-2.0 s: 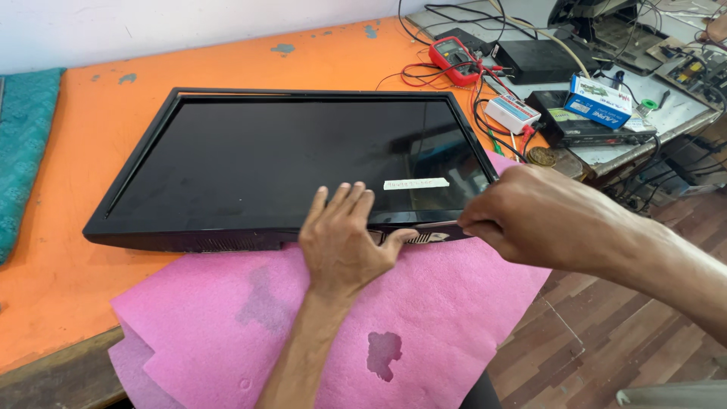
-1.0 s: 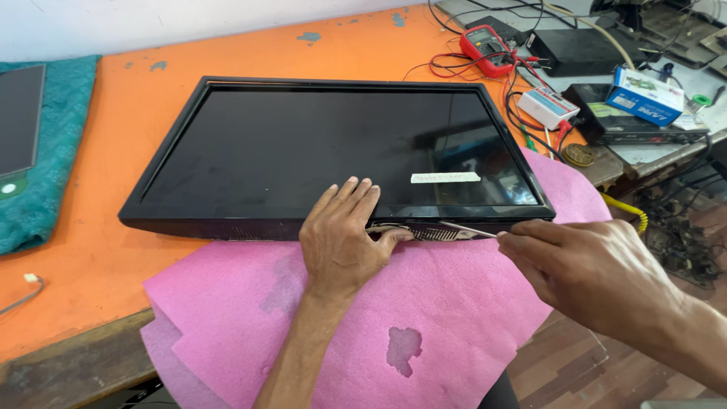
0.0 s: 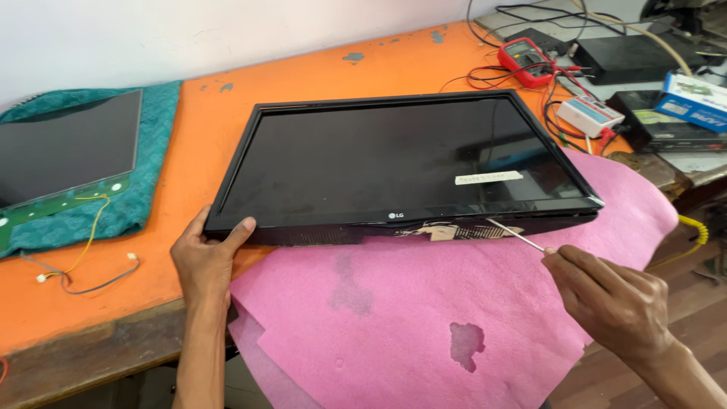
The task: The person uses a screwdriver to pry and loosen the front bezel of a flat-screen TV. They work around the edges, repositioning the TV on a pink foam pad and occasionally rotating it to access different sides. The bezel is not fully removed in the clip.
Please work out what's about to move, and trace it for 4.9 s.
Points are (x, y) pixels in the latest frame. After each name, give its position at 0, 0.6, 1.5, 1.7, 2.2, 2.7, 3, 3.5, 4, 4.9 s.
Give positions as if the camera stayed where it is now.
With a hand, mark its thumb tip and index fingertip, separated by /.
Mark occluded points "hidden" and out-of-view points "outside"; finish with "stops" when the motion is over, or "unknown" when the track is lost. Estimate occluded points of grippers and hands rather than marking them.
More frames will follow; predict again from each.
black LG flat-screen TV: (392, 165) (392, 167) (408, 166) (399, 168) (385, 176) (387, 177) (395, 175) (405, 171) (398, 171) (387, 151)
green-handled screwdriver: (541, 249) (557, 234) (567, 242) (563, 253) (554, 288) (482, 281) (432, 281) (328, 287) (315, 281) (273, 263)
left hand: (251, 223)/(224, 204) (258, 234)/(230, 218) (221, 203)/(245, 199) (232, 207)/(248, 197) (217, 227)/(226, 218) (255, 267)/(211, 243) (274, 264)/(210, 226) (231, 246)/(256, 230) (253, 240)/(281, 234) (267, 225)/(303, 227)
right hand: (553, 264)/(553, 257) (570, 256)/(576, 244) (573, 264)/(572, 243) (577, 287)/(573, 263) (557, 304)/(561, 287) (492, 305)/(491, 287) (444, 304)/(443, 287) (342, 307)/(340, 292) (332, 303)/(328, 282) (294, 266)/(295, 259)

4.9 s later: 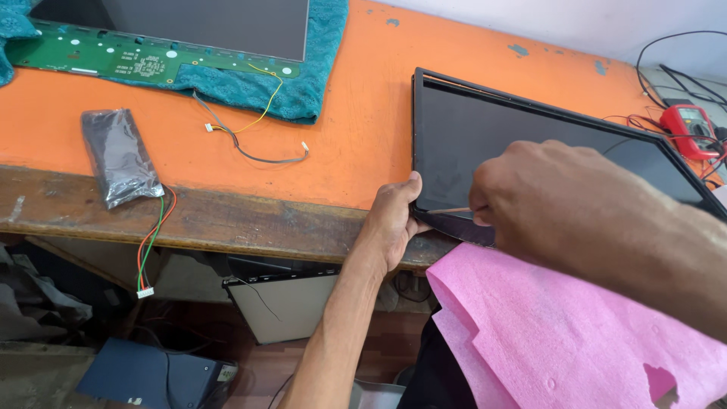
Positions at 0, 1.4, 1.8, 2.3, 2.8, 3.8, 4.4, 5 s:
black LG flat-screen TV: (545, 153) (558, 170) (542, 182) (525, 185) (525, 187) (530, 184) (541, 182) (506, 172)
green-handled screwdriver: (466, 211) (522, 217) (695, 327) (691, 305) (691, 310) (601, 319) (693, 294) (678, 225)
left hand: (413, 171)/(441, 189) (418, 170)/(441, 180) (410, 180)/(389, 154) (565, 252)/(557, 233) (569, 251)/(557, 231) (566, 252)/(556, 231) (418, 183)/(405, 156) (428, 224)/(416, 190)
right hand: (503, 223)/(487, 217) (530, 237)/(515, 213) (693, 338)/(693, 320) (699, 331)/(691, 309) (715, 348)/(695, 320) (592, 333)/(600, 313) (670, 306)/(676, 294) (663, 235)/(660, 225)

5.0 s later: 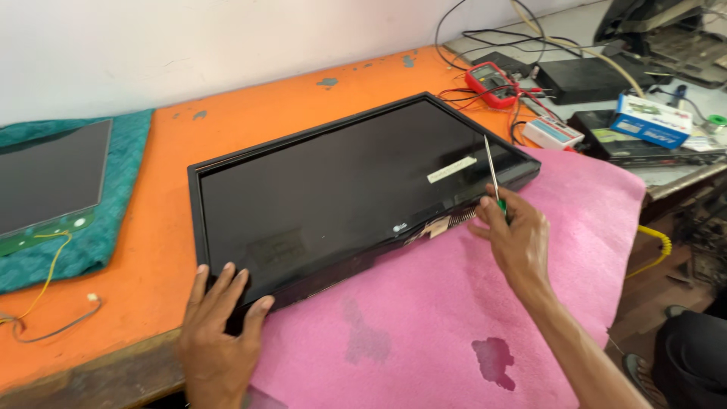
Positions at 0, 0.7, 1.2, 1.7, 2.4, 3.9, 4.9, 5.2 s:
black LG flat-screen TV: (346, 202) (331, 187) (323, 187) (315, 193) (317, 194) (304, 196) (300, 199) (306, 195)
green-handled screwdriver: (495, 184) (445, 197) (359, 289) (350, 290) (330, 278) (299, 282) (302, 280) (322, 271)
left hand: (267, 301)/(242, 275) (289, 311)/(241, 257) (272, 321)/(256, 260) (302, 306)/(271, 253) (289, 273)/(274, 250) (321, 296)/(285, 248) (321, 299)/(278, 254) (324, 293)/(278, 264)
right hand: (485, 200)/(487, 187) (449, 216)/(450, 195) (379, 312)/(365, 288) (389, 309)/(359, 287) (364, 276)/(364, 266) (330, 254)/(334, 236) (332, 265)/(334, 250) (360, 253)/(356, 249)

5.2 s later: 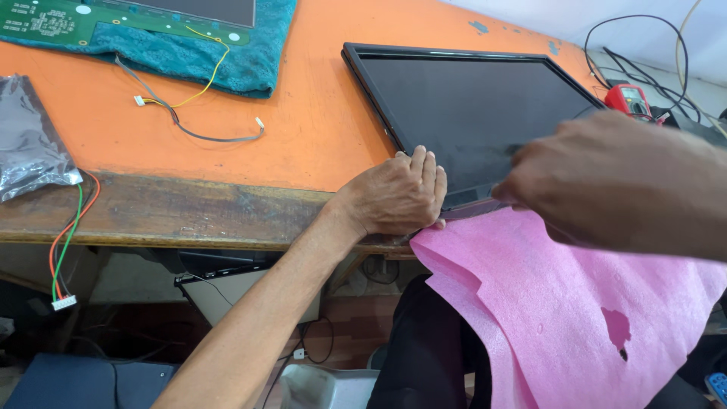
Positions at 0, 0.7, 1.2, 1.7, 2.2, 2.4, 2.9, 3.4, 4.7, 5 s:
green-handled screwdriver: (483, 201) (494, 207) (497, 214) (477, 207) (487, 212) (485, 211) (477, 200) (509, 226) (647, 179) (591, 225)
left hand: (443, 224)/(411, 175) (442, 223)/(413, 174) (443, 229)/(433, 168) (443, 234)/(428, 170) (447, 229)/(417, 176) (450, 229)/(412, 186) (450, 228)/(412, 187) (437, 224)/(420, 170) (474, 201)/(475, 152) (533, 203)/(530, 154)
right hand: (565, 198)/(533, 195) (561, 213)/(509, 198) (569, 267)/(513, 202) (546, 223)/(497, 191) (545, 249)/(526, 212) (538, 243)/(541, 210) (537, 195)/(545, 189) (557, 261)/(520, 223) (641, 194)/(634, 189) (595, 247)/(594, 223)

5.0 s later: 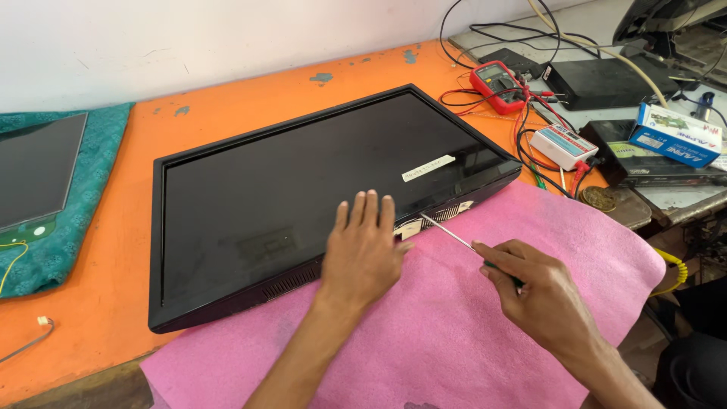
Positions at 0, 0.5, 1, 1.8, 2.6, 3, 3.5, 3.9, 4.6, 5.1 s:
black LG flat-screen TV: (318, 197) (315, 199) (313, 201) (314, 202) (319, 195) (320, 194) (316, 193) (312, 196) (289, 201) (315, 194)
green-handled screwdriver: (473, 249) (474, 222) (441, 191) (441, 209) (479, 237) (463, 241) (467, 249) (462, 270) (359, 281) (361, 299)
left hand: (410, 246)/(384, 198) (400, 218)/(388, 196) (416, 221)/(388, 198) (421, 217)/(387, 196) (413, 222)/(386, 191) (341, 265)/(296, 221) (318, 282)/(267, 236) (307, 275)/(257, 242) (297, 308)/(292, 291) (183, 254)/(208, 242)
right hand: (485, 273)/(475, 246) (507, 238)/(482, 228) (474, 171)/(480, 170) (483, 219)/(484, 216) (484, 243)/(490, 223) (464, 247)/(490, 233) (475, 256)/(505, 252) (470, 267)/(508, 257) (364, 287)/(401, 286) (366, 307)/(407, 310)

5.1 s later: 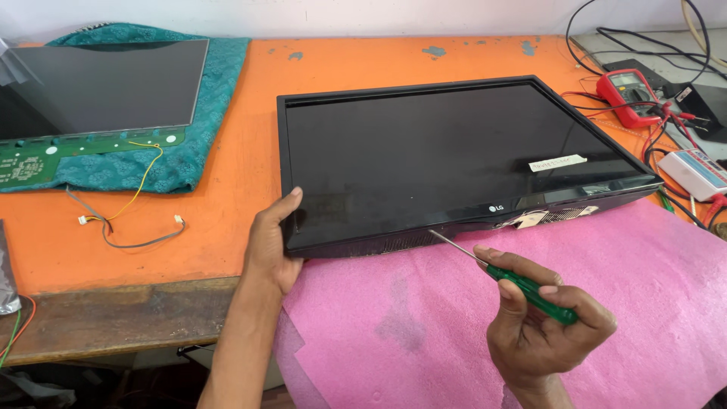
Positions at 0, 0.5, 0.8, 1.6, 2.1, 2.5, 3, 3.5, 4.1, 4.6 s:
black LG flat-screen TV: (443, 162) (437, 165) (422, 169) (404, 173) (404, 172) (399, 172) (404, 171) (412, 164) (398, 185) (417, 150)
green-handled screwdriver: (498, 273) (503, 270) (511, 275) (531, 258) (527, 256) (520, 242) (519, 233) (516, 247) (548, 171) (545, 132)
pink foam sheet: (500, 309) (500, 309) (500, 309) (500, 309) (500, 309) (500, 309) (500, 309) (500, 309) (603, 276) (573, 256)
left hand: (298, 191)/(313, 187) (299, 195)/(322, 195) (314, 205)/(330, 198) (326, 214)/(340, 201) (332, 215)/(346, 201) (332, 215)/(347, 203) (332, 210)/(346, 199) (313, 225)/(321, 211) (298, 221)/(298, 226) (349, 225)/(334, 229)
right hand: (504, 281)/(551, 294) (502, 269)/(532, 269) (518, 296)/(525, 264) (547, 290)/(534, 259) (537, 283)/(517, 249) (595, 270)/(537, 236) (566, 263)/(538, 237) (542, 279)/(523, 239) (548, 186)/(548, 185) (544, 141)/(547, 138)

